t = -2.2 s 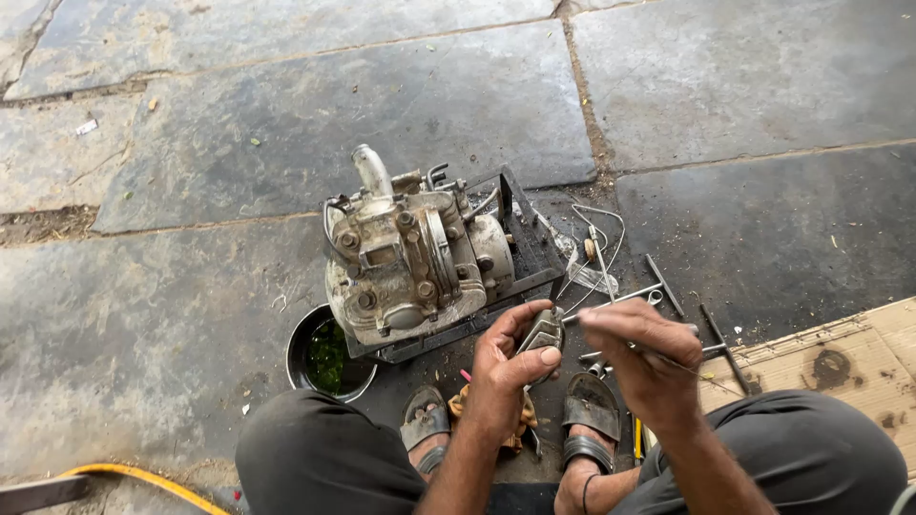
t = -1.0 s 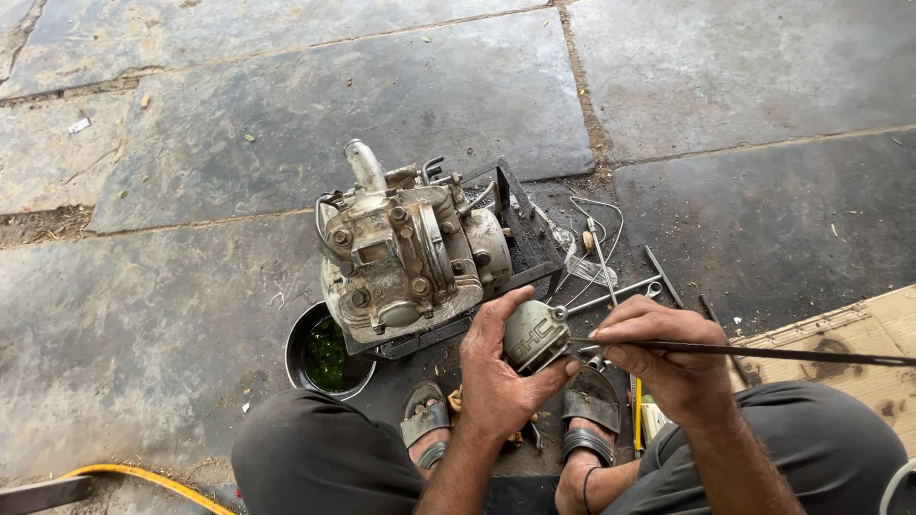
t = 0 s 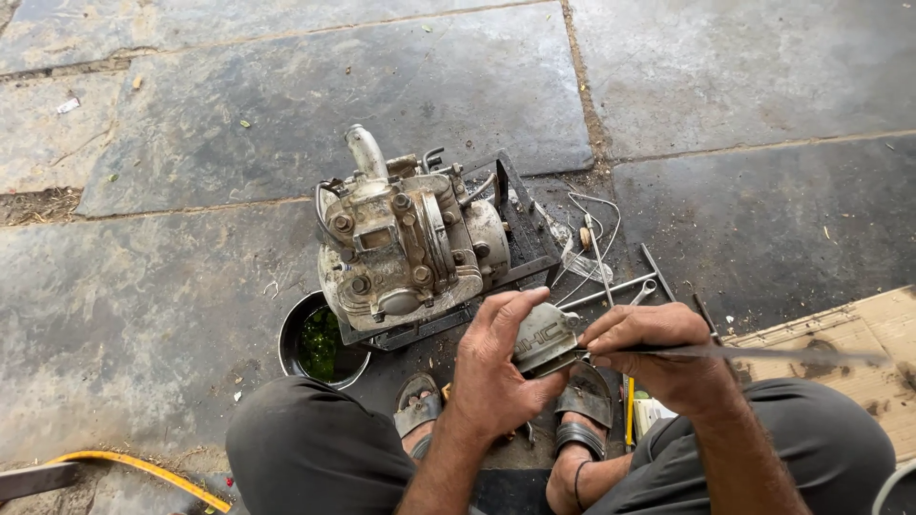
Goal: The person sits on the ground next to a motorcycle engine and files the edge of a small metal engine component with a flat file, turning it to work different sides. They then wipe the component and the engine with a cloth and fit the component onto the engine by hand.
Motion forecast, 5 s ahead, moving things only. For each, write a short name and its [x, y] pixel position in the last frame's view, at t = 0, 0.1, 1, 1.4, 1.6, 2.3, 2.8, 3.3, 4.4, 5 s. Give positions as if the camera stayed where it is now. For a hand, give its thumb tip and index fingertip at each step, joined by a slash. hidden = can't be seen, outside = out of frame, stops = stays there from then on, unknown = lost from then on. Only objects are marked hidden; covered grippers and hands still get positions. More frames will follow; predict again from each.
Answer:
flat metal file: [737, 352] [742, 338] [708, 324] [700, 309] [737, 335] [720, 372] [740, 349] [713, 395] [686, 428] [720, 404]
left hand: [574, 370]/[544, 288] [573, 365]/[541, 283] [566, 373]/[543, 287] [568, 372]/[545, 285] [570, 372]/[544, 284] [557, 370]/[535, 285] [555, 369]/[542, 289] [550, 366]/[544, 287] [552, 367]/[547, 293] [540, 360]/[528, 275]
right hand: [597, 367]/[598, 353] [610, 343]/[608, 332] [586, 362]/[581, 341] [627, 345]/[622, 329] [613, 366]/[609, 349] [604, 360]/[599, 345] [607, 367]/[603, 350] [583, 373]/[579, 357] [581, 383]/[566, 360] [584, 375]/[578, 356]

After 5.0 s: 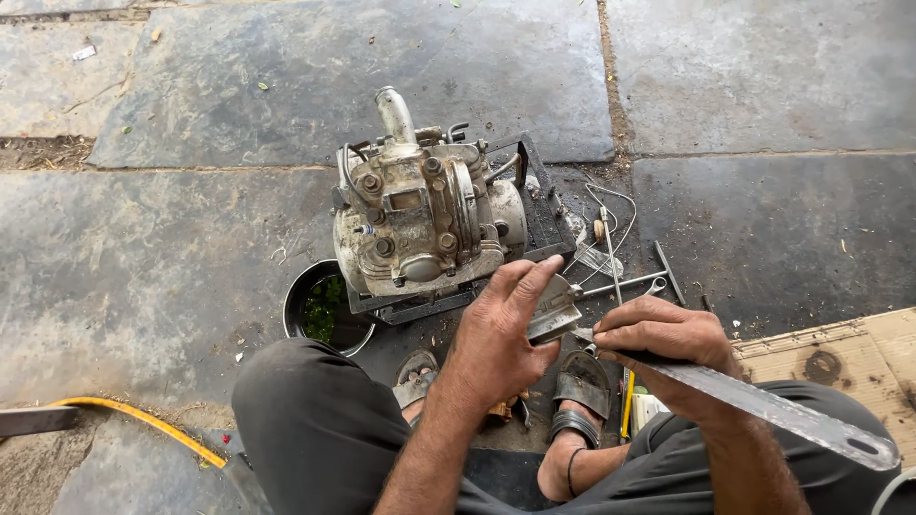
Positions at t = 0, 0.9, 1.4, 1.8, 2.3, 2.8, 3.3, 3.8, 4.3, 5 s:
round metal engine cover: [554, 310] [554, 315] [564, 324] [562, 327] [569, 333] [564, 329] [557, 323] [557, 325] [544, 308] [630, 390]
flat metal file: [737, 395] [762, 343] [756, 353] [751, 352] [754, 355] [753, 361] [758, 354] [759, 371] [742, 416] [796, 322]
left hand: [557, 341]/[558, 255] [573, 348]/[564, 259] [565, 361]/[574, 268] [567, 365]/[575, 274] [565, 372]/[583, 278] [566, 365]/[573, 273] [577, 356]/[564, 262] [573, 366]/[569, 266] [570, 347]/[549, 252] [650, 406]/[616, 327]
right hand: [601, 358]/[599, 339] [664, 356]/[661, 338] [625, 374]/[621, 351] [645, 370]/[637, 348] [637, 377]/[631, 353] [633, 393]/[628, 368] [642, 371]/[636, 348] [615, 366]/[613, 347] [607, 345]/[605, 330] [710, 288]/[710, 288]

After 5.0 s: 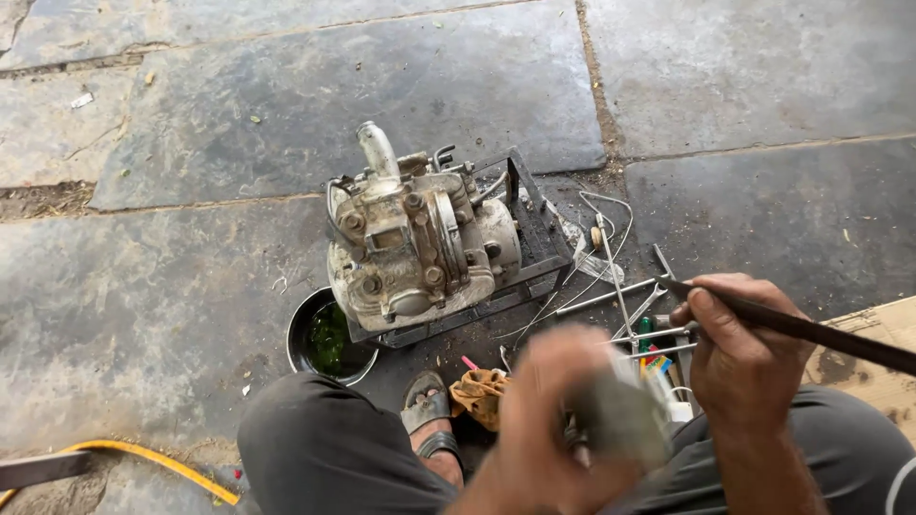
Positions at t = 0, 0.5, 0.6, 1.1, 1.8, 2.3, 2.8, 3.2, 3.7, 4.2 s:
round metal engine cover: [618, 418] [546, 327] [549, 327] [557, 325] [559, 329] [569, 333] [567, 335] [562, 338] stops
flat metal file: [794, 326] [769, 364] [755, 387] [710, 327] [704, 318] [658, 321] [648, 315] [646, 313] [646, 310] [657, 316]
left hand: [642, 431]/[598, 354] [493, 307]/[573, 290] [495, 306]/[575, 294] [513, 308]/[557, 281] [515, 309]/[547, 283] [517, 317]/[548, 289] [503, 317]/[543, 288] stops
right hand: [703, 295]/[703, 295] [644, 328]/[640, 317] [628, 332]/[621, 317] [622, 325]/[616, 309] [642, 307]/[648, 298] [601, 312]/[603, 307] [604, 301]/[602, 295] [601, 305]/[600, 303] stops

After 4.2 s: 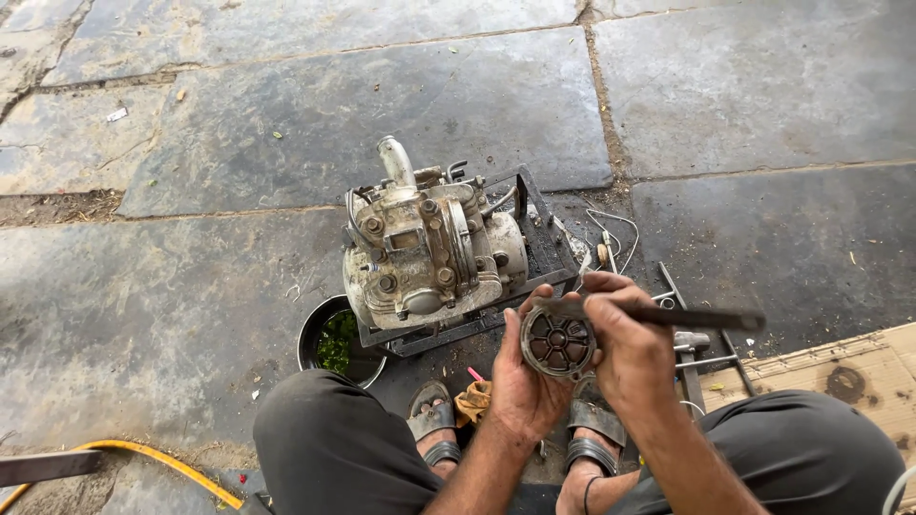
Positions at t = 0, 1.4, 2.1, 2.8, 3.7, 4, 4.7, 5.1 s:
round metal engine cover: [558, 339] [555, 334] [558, 334] [560, 344] [557, 330] [563, 320] [549, 340] [551, 342]
flat metal file: [653, 315] [626, 319] [634, 306] [628, 315] [625, 306] [628, 302] [616, 325] [621, 317]
left hand: [502, 311]/[546, 290] [500, 316]/[536, 288] [502, 307]/[558, 295] [509, 302]/[570, 297] [503, 295]/[574, 302] [507, 300]/[562, 290] [490, 298]/[563, 294] [493, 301]/[572, 302]
right hand: [597, 305]/[597, 309] [580, 315]/[578, 317] [581, 304]/[584, 307] [573, 337]/[572, 335] [583, 312]/[589, 312] [594, 297]/[594, 296] [569, 329]/[570, 326] [571, 325]/[574, 327]

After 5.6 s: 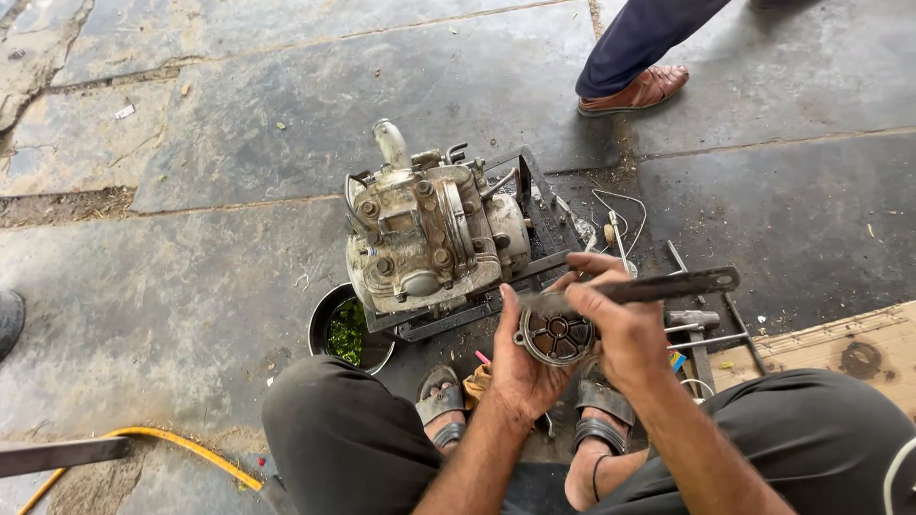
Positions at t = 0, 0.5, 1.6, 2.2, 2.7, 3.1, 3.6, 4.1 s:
round metal engine cover: [557, 328] [557, 331] [565, 313] [543, 323] [538, 326] [541, 325] [537, 321] [538, 318]
flat metal file: [631, 290] [638, 291] [638, 292] [696, 357] [671, 366] [675, 361] [664, 356] [666, 348]
left hand: [496, 288]/[572, 280] [495, 293]/[570, 282] [501, 297]/[585, 290] [491, 289]/[537, 280] [494, 301]/[521, 287] [495, 302]/[520, 287] [495, 298]/[520, 277] [493, 305]/[514, 269]
right hand: [575, 296]/[571, 300] [578, 298]/[575, 300] [595, 288]/[588, 291] [641, 347]/[640, 337] [616, 357]/[617, 351] [615, 351]/[618, 341] [606, 350]/[607, 344] [616, 333]/[615, 322]

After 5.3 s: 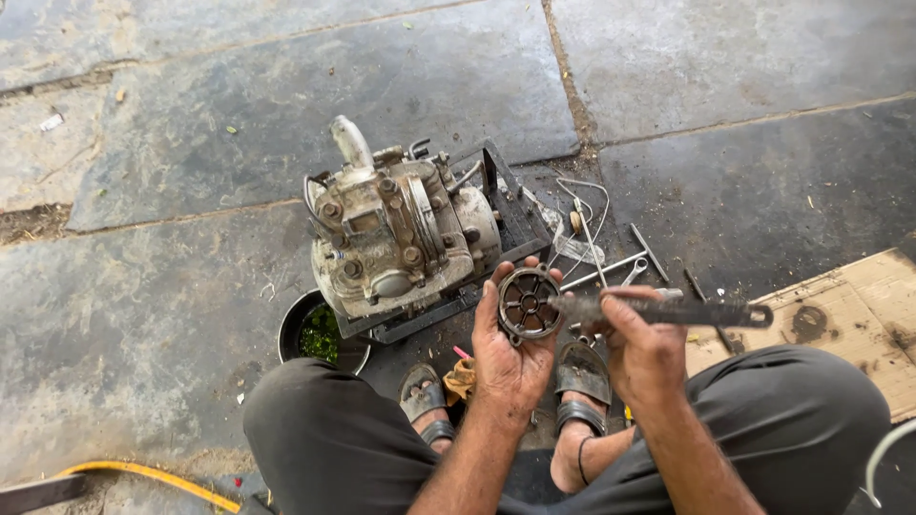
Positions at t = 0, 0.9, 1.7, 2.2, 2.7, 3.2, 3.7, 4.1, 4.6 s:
round metal engine cover: [530, 303] [516, 294] [522, 294] [514, 301] [507, 306] [516, 306] [511, 300] [512, 316] [538, 331]
flat metal file: [661, 310] [639, 338] [628, 328] [686, 297] [594, 299] [575, 278] [575, 278] [575, 278] hidden
dirty orange cloth: [459, 379] [459, 379] [459, 379] [459, 379] [459, 379] [510, 363] [572, 344] [559, 319] [564, 322]
left hand: [479, 285]/[506, 268] [468, 288]/[487, 265] [466, 287]/[493, 259] [486, 281]/[491, 267] [500, 284]/[494, 271] [494, 278]/[502, 267] [465, 271]/[505, 257] [482, 301]/[521, 270] [478, 308]/[497, 258]
right hand: [610, 304]/[606, 299] [592, 324]/[589, 316] [586, 317]/[583, 309] [648, 278]/[644, 278] [578, 321]/[593, 310] [501, 329]/[493, 312] [613, 320]/[607, 318] [526, 332]/[527, 316] [562, 269]/[565, 259]

